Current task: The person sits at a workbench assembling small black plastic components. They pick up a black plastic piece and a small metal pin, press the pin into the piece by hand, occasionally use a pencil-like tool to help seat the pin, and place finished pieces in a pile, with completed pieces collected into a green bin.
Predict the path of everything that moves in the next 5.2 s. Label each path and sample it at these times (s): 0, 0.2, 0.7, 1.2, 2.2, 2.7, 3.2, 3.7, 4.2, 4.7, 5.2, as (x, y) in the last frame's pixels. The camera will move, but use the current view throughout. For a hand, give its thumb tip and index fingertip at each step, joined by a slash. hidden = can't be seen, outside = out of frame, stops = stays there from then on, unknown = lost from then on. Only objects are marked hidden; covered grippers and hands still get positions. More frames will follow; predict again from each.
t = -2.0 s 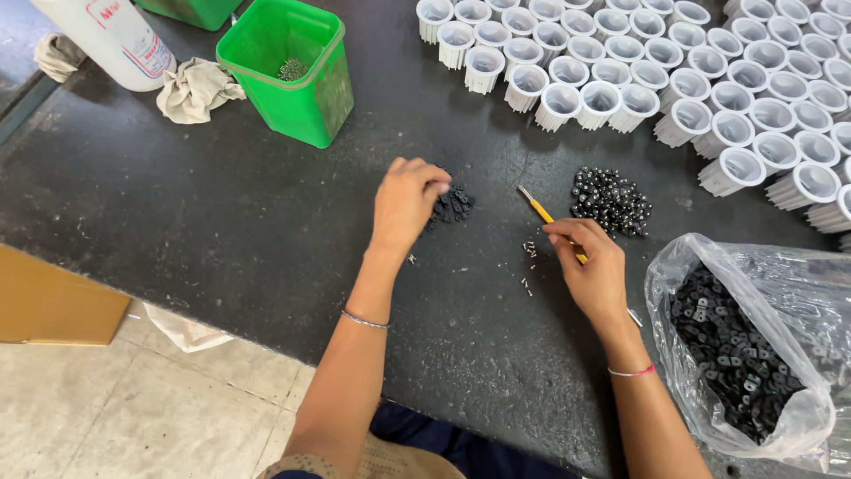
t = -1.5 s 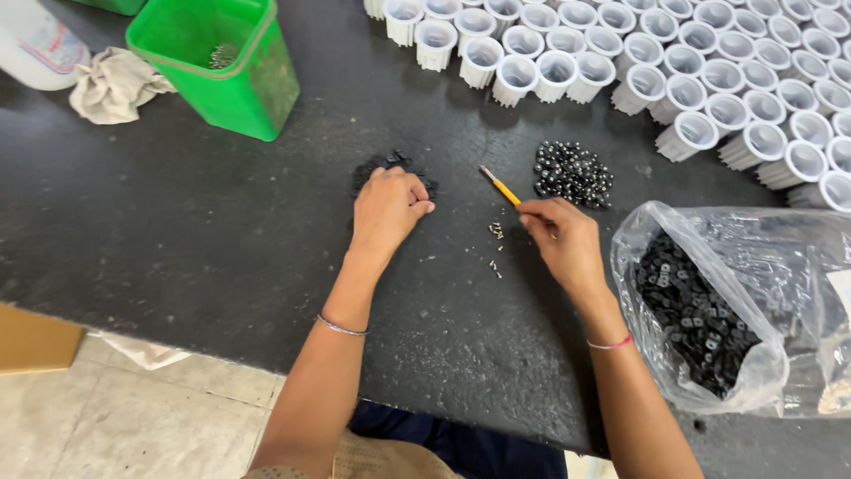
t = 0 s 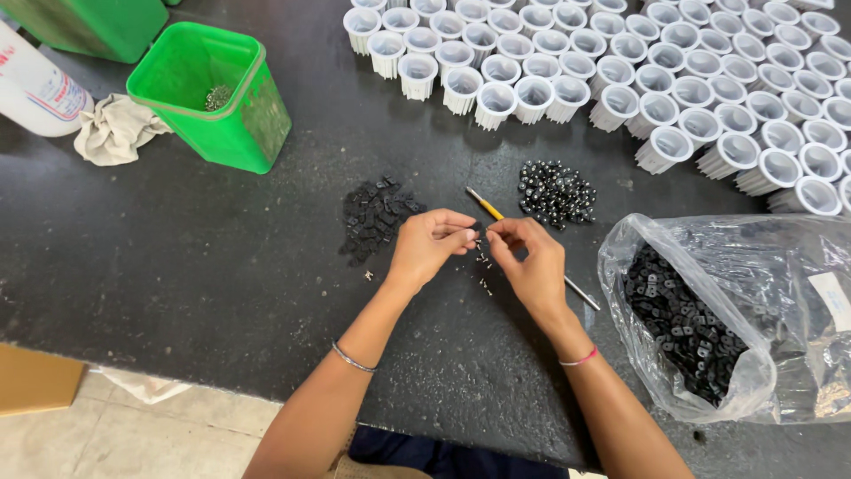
small black plastic piece: (476, 229) (481, 231) (487, 232) (489, 228) (477, 223) (487, 228) (485, 232) (519, 212) hidden hidden hidden
small black plastic piece: hidden hidden hidden hidden hidden hidden hidden hidden hidden (442, 201) (472, 224)
left hand: (466, 233)/(469, 223) (474, 236)/(475, 228) (480, 239)/(480, 234) (482, 237)/(484, 228) (473, 228)/(474, 218) (482, 238)/(480, 229) (479, 241)/(480, 235) (475, 228)/(476, 211) (414, 201)/(417, 192) (439, 205)/(434, 197) (469, 230)/(468, 219)
right hand: (493, 236)/(496, 228) (493, 236)/(495, 228) (496, 235)/(497, 225) (500, 230)/(493, 221) (495, 230)/(498, 221) (494, 229)/(501, 223) (495, 234)/(490, 226) (527, 214)/(525, 208) (551, 207)/(547, 190) (491, 247)/(489, 233) (493, 239)/(495, 232)

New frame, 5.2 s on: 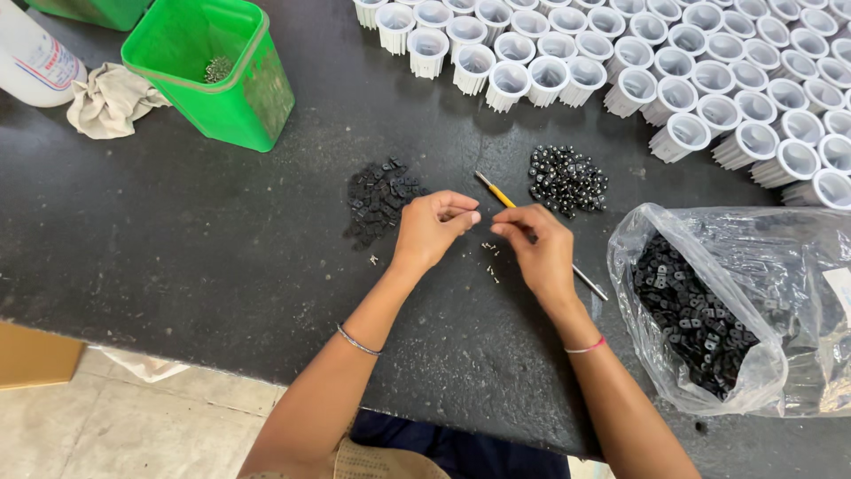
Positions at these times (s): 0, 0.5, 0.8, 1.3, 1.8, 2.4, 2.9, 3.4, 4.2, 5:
small black plastic piece: (477, 210) (492, 223) (497, 226) (500, 215) (463, 192) (494, 215) (498, 219) (504, 225) hidden hidden
left hand: (475, 216)/(473, 205) (487, 229)/(487, 221) (487, 230)/(490, 222) (490, 219)/(494, 210) (457, 192)/(451, 189) (486, 224)/(487, 216) (493, 227)/(493, 220) (498, 231)/(499, 226) (402, 170)/(401, 164) (414, 185)/(417, 178)
right hand: (499, 226)/(501, 219) (500, 227)/(503, 220) (502, 228)/(505, 218) (506, 223)/(508, 209) (496, 253)/(493, 240) (505, 220)/(511, 212) (505, 219)/(513, 212) (512, 222)/(507, 216) (570, 191)/(568, 178) (498, 244)/(493, 233)

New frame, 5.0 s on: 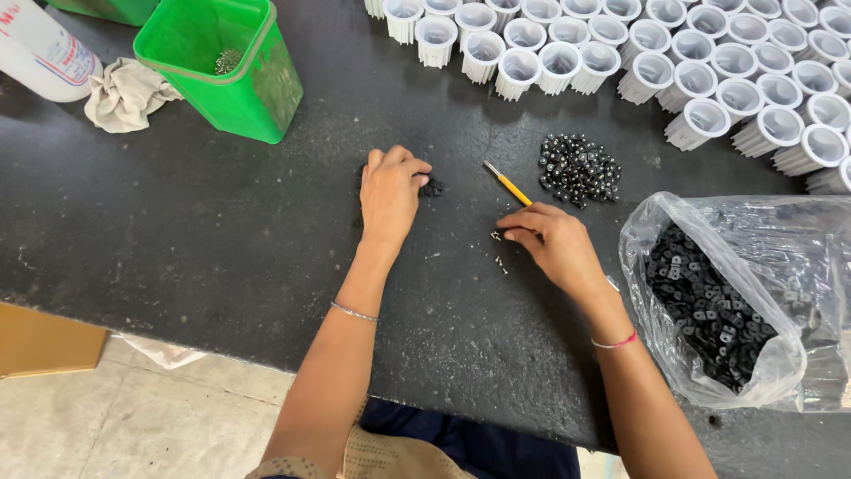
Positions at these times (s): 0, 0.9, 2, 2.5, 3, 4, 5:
small black plastic piece: hidden (491, 200) (511, 216) (510, 205) (486, 186) (512, 213) (604, 176)
left hand: (424, 176)/(426, 169) (488, 205)/(490, 196) (504, 220)/(505, 213) (499, 209)/(502, 202) (479, 192)/(485, 182) (504, 220)/(506, 214) (428, 161)/(426, 150)
right hand: (508, 236)/(504, 224) (523, 208)/(519, 201) (519, 215)/(516, 205) (513, 219)/(511, 208) (500, 238)/(499, 229) (518, 219)/(523, 209) (604, 179)/(609, 164)

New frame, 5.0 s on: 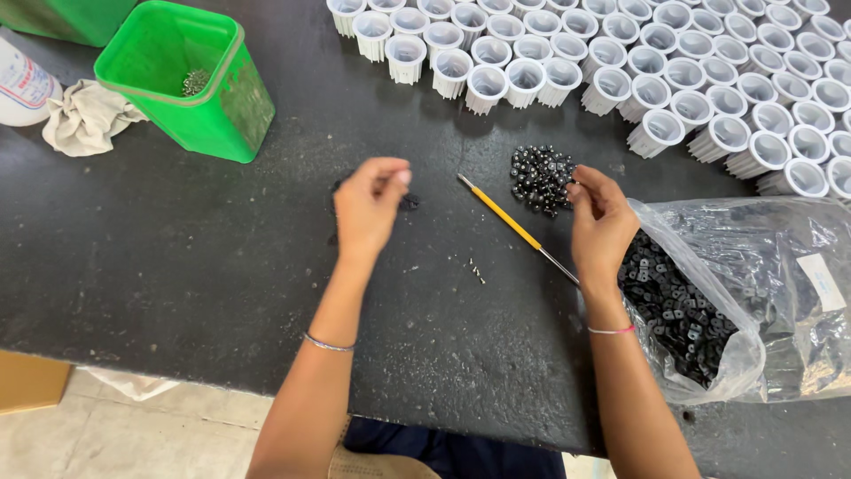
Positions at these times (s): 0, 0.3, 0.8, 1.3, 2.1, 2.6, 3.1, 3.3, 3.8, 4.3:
small black plastic piece: hidden hidden hidden hidden hidden (472, 213) (488, 221) (490, 224) (495, 220) (456, 196)
left hand: (403, 174)/(401, 164) (373, 170)/(370, 160) (419, 206)/(418, 192) (402, 191)/(412, 184) (404, 185)/(410, 183) (466, 215)/(473, 206) (481, 226)/(481, 218) (480, 227)/(483, 218) (487, 229)/(489, 220) (451, 201)/(447, 198)
right hand: (573, 186)/(577, 172) (543, 202)/(542, 187) (490, 242)/(484, 229) (476, 264)/(471, 258) (486, 224)/(483, 217) (496, 222)/(498, 215) (496, 224)/(497, 215) (496, 227)/(500, 214) (498, 224)/(501, 216) (474, 281)/(471, 269)

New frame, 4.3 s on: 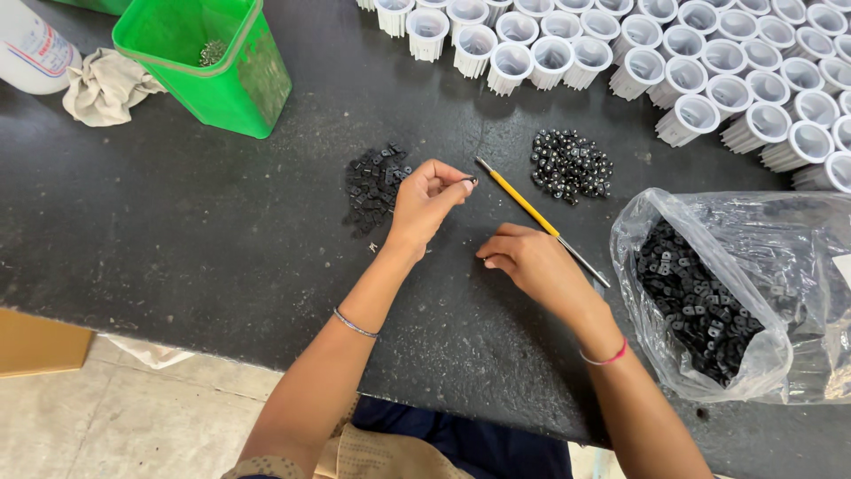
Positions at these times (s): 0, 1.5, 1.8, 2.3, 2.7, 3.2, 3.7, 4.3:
small black plastic piece: (472, 181) (500, 204) (504, 209) (503, 209) (505, 212) (504, 221) (503, 219) (451, 170)
left hand: (467, 186)/(463, 182) (496, 214)/(494, 205) (499, 215)/(497, 206) (497, 219)/(496, 209) (499, 220)/(498, 211) (503, 229)/(500, 221) (501, 223)/(498, 215) (447, 180)/(452, 161)
right hand: (487, 267)/(484, 256) (511, 207)/(510, 192) (516, 210)/(511, 198) (514, 213)/(509, 201) (513, 211)/(510, 204) (508, 217)/(512, 214) (508, 209)/(509, 208) (521, 201)/(523, 189)

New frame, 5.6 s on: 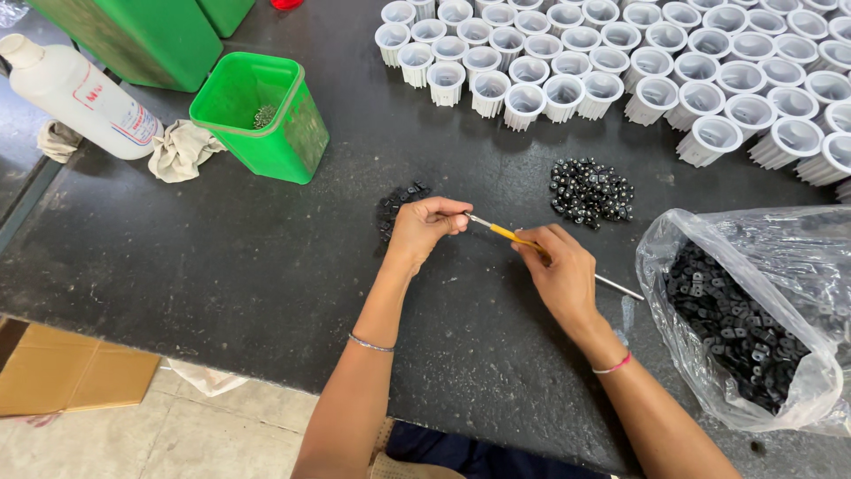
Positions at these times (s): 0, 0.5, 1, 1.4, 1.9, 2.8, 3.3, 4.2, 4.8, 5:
yellow-handled metal tool: (545, 251) (549, 252) (554, 247) (553, 248) (549, 251) (548, 246) (551, 245) (569, 244) stops
small black plastic piece: (465, 214) (474, 216) (477, 214) (477, 215) (471, 213) (472, 214) (474, 213) (497, 231) hidden hidden
left hand: (464, 218)/(468, 206) (472, 222)/(477, 210) (474, 221)/(478, 208) (475, 222)/(478, 210) (471, 218)/(474, 207) (471, 218)/(475, 208) (472, 219)/(476, 208) (489, 235)/(493, 206) (466, 210)/(462, 188) (413, 187)/(415, 177)
right hand: (517, 244)/(522, 233) (520, 243)/(531, 235) (526, 239)/(536, 231) (523, 241)/(537, 231) (518, 246)/(532, 231) (532, 236)/(531, 232) (527, 239)/(537, 229) (530, 236)/(528, 215) (599, 204)/(606, 193) (615, 198)/(617, 188)

